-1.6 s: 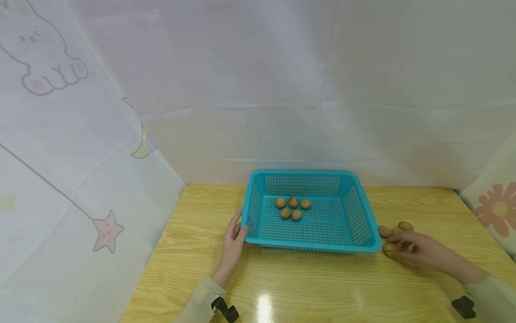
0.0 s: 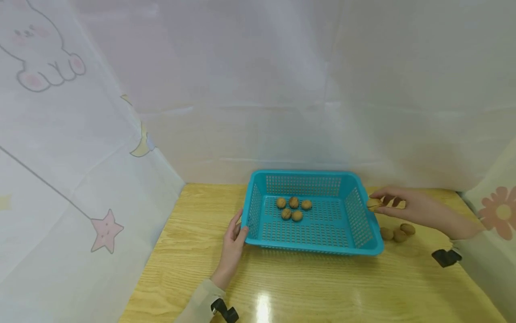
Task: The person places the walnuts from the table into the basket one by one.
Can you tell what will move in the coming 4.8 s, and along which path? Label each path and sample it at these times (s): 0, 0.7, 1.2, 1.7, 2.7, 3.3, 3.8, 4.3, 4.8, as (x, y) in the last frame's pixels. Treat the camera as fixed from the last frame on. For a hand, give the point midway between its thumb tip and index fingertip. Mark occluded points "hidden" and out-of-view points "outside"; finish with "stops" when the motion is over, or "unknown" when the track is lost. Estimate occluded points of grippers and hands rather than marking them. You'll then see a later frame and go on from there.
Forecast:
brown walnut: (374, 204) (316, 190) (300, 206) (301, 210) (315, 214) stops
right hand: (381, 207) (320, 195) (302, 207) (305, 207) (324, 198) (361, 203) (396, 214) (412, 224) (413, 230)

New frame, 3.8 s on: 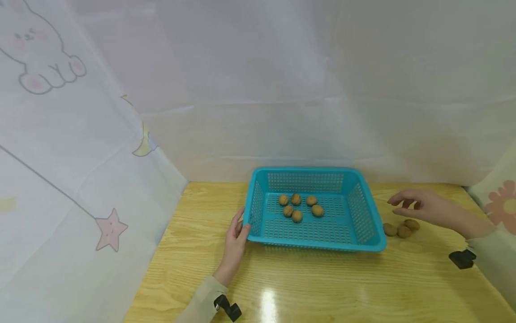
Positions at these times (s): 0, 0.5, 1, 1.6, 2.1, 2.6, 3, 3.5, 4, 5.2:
brown walnut: (412, 224) (412, 224) (412, 225) (413, 220) (407, 211) (382, 195) (352, 190) (325, 187) (310, 192) (305, 210)
right hand: (399, 210) (416, 220) (417, 226) (418, 222) (412, 213) (387, 197) (358, 192) (328, 190) (313, 194) (309, 206)

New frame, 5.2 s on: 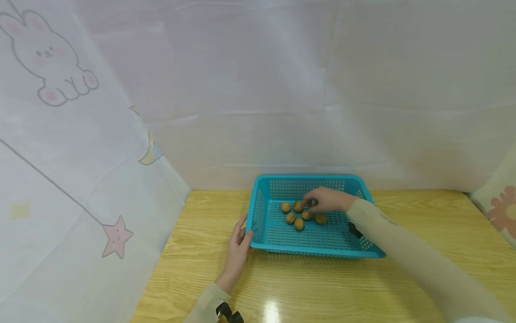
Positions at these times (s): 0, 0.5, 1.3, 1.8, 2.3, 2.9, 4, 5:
brown walnut: (405, 237) (405, 237) (405, 237) (405, 237) (405, 237) (406, 238) (383, 207) (315, 196)
right hand: (311, 212) (322, 202) (369, 208) (401, 223) (415, 238) (413, 241) (392, 211) (320, 198)

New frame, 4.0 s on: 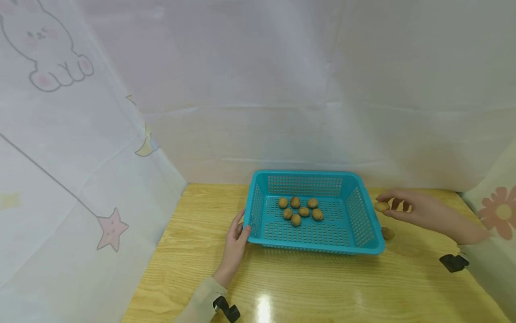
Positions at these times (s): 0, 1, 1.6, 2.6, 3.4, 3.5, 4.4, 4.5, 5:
brown walnut: (381, 205) (314, 192) (305, 202) stops
right hand: (389, 209) (318, 195) (307, 203) (314, 201) (354, 204) (361, 205) (392, 232) stops

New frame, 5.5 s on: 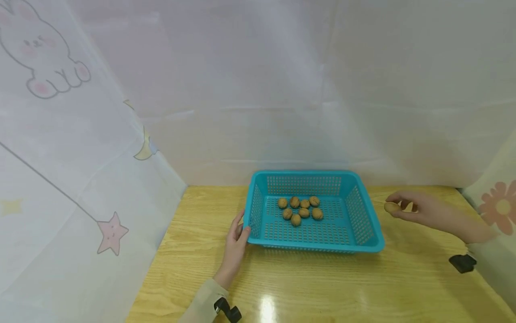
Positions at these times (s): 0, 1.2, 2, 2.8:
brown walnut: (392, 208) (297, 217) (288, 231) (289, 233)
right hand: (395, 211) (299, 219) (290, 231) (322, 214)

